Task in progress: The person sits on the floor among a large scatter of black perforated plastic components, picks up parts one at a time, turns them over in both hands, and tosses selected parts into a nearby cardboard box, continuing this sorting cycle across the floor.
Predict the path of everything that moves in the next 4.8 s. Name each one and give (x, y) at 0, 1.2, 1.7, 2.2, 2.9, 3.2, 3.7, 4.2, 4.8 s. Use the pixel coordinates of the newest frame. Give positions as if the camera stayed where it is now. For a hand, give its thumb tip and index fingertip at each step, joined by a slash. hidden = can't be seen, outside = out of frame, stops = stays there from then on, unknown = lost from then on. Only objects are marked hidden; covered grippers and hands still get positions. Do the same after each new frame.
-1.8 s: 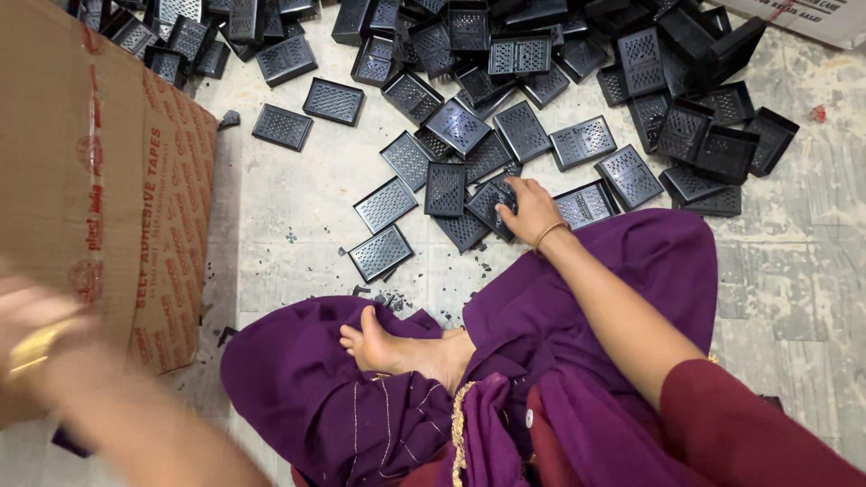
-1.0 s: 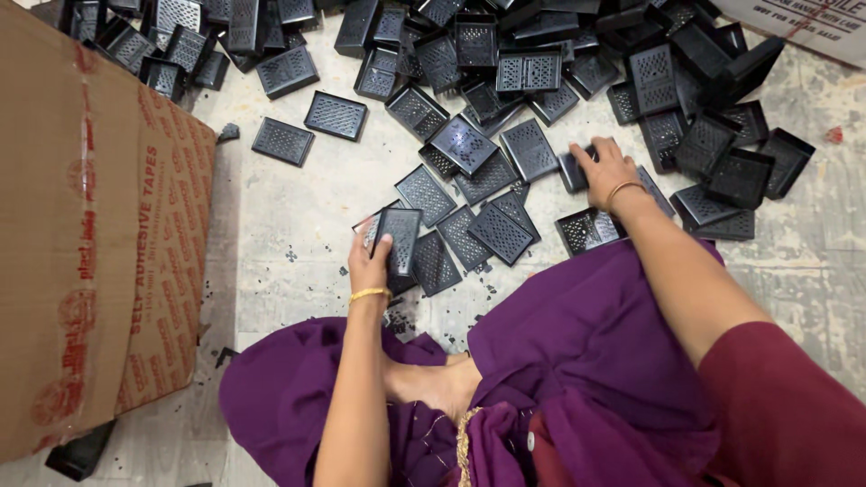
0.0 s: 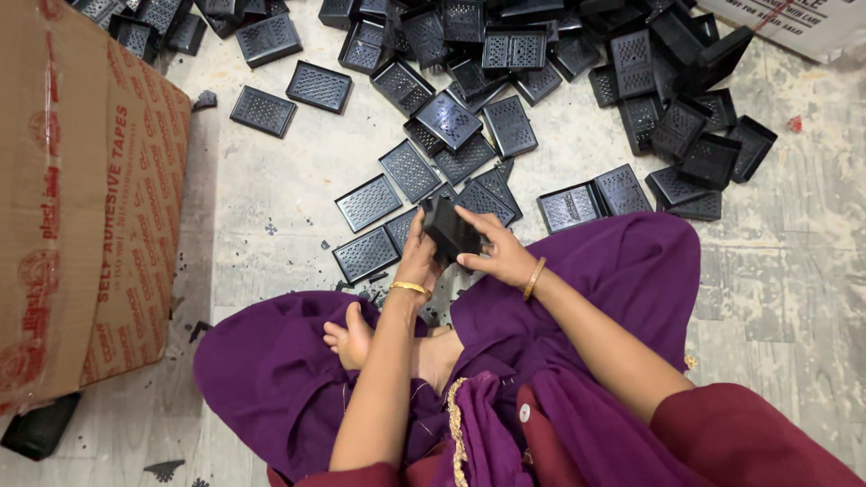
black perforated plastic tray: (441, 230) (446, 240) (419, 222) hidden hidden hidden hidden hidden hidden
black perforated plastic tray: (456, 226) (454, 235) (427, 221) hidden hidden hidden hidden hidden hidden
black perforated plastic tray: (365, 254) (365, 254) (365, 254) (365, 254) (345, 271) (359, 243) (449, 260) (478, 254) (484, 247)
black perforated plastic tray: (571, 208) (571, 208) (571, 208) (571, 208) (571, 208) (571, 208) (527, 211) (534, 198) (480, 201)
black perforated plastic tray: (621, 192) (621, 192) (621, 192) (618, 190) (577, 171) (574, 185) (565, 178) hidden hidden
left hand: (431, 230)/(423, 206) (436, 227)/(432, 211) (401, 204)/(392, 195) (284, 180)/(275, 137) (381, 268)/(378, 232) (382, 241)/(349, 212) (430, 227)/(421, 202) (456, 221)/(449, 193) (456, 211)/(461, 191)
right hand: (463, 260)/(461, 208) (459, 268)/(463, 227) (475, 261)/(470, 211) (550, 217)/(568, 176) (559, 196)/(600, 149) (551, 202)/(574, 163) (543, 183)/(567, 145) (552, 181)/(570, 149) (505, 221)/(496, 186)

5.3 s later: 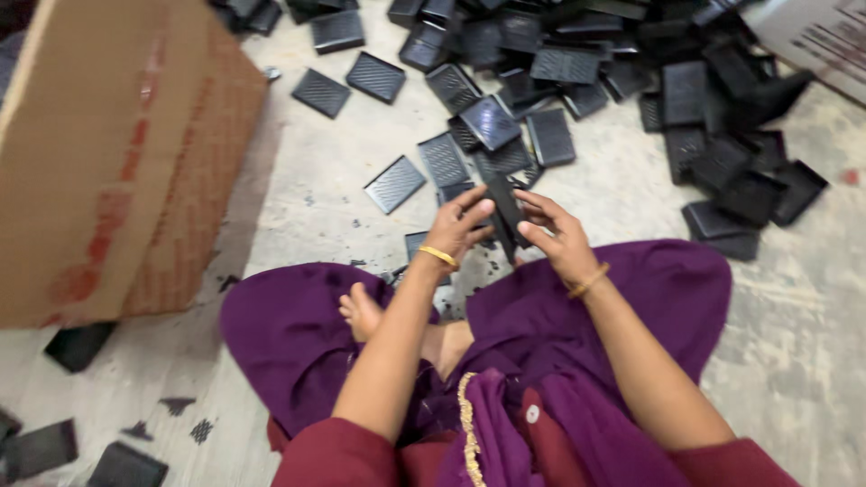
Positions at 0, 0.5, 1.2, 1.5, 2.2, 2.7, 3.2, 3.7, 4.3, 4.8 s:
black perforated plastic tray: (506, 206) (508, 223) (503, 220) (496, 217) hidden hidden hidden hidden hidden hidden
black perforated plastic tray: (395, 184) (395, 184) (395, 184) (395, 184) (395, 184) (411, 177) (420, 181) (469, 194) (485, 193) (247, 102)
black perforated plastic tray: (502, 209) (502, 209) (502, 209) (502, 209) (482, 204) (523, 203) (519, 180) (482, 175) (493, 179) (246, 104)
left hand: (485, 203)/(489, 188) (488, 210)/(493, 184) (467, 203)/(474, 191) (448, 208)/(457, 200) unknown
right hand: (521, 229)/(519, 197) (524, 242)/(514, 212) (504, 253)/(515, 226) (501, 249)/(511, 225) (494, 231)/(489, 191) (546, 191)/(551, 190) (509, 213)/(527, 177) (481, 209)/(485, 168) (497, 221)/(499, 182) (625, 174)/(653, 137)

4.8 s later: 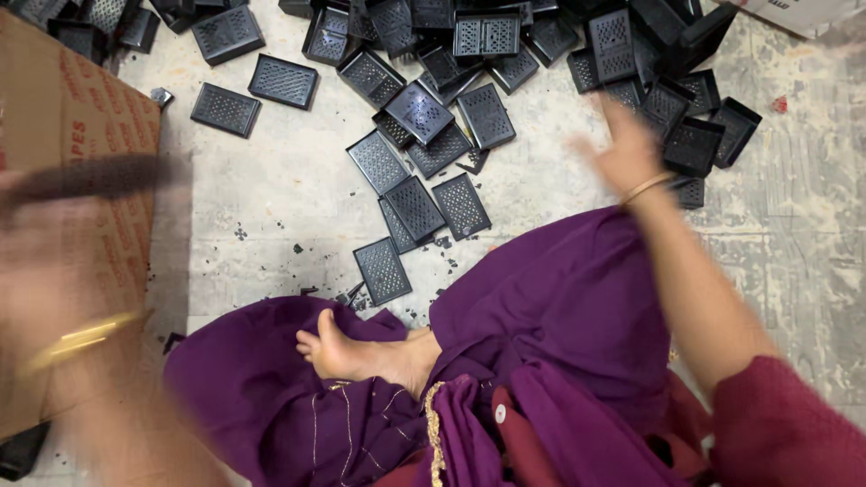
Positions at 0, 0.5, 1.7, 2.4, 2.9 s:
black perforated plastic tray: (414, 208) (414, 208) (379, 244) (390, 231) (402, 240)
black perforated plastic tray: (461, 206) (461, 206) (461, 206) (448, 215) (431, 221)
black perforated plastic tray: (663, 108) (632, 114) (508, 150) (526, 152) (526, 152)
black perforated plastic tray: (691, 145) (694, 130) (545, 208) stops
black perforated plastic tray: (733, 131) (722, 121) (690, 151) stops
right hand: (565, 149)/(587, 105) (630, 123)/(645, 117) (533, 158)/(547, 134) (469, 220)/(460, 197) (440, 249)/(436, 198)

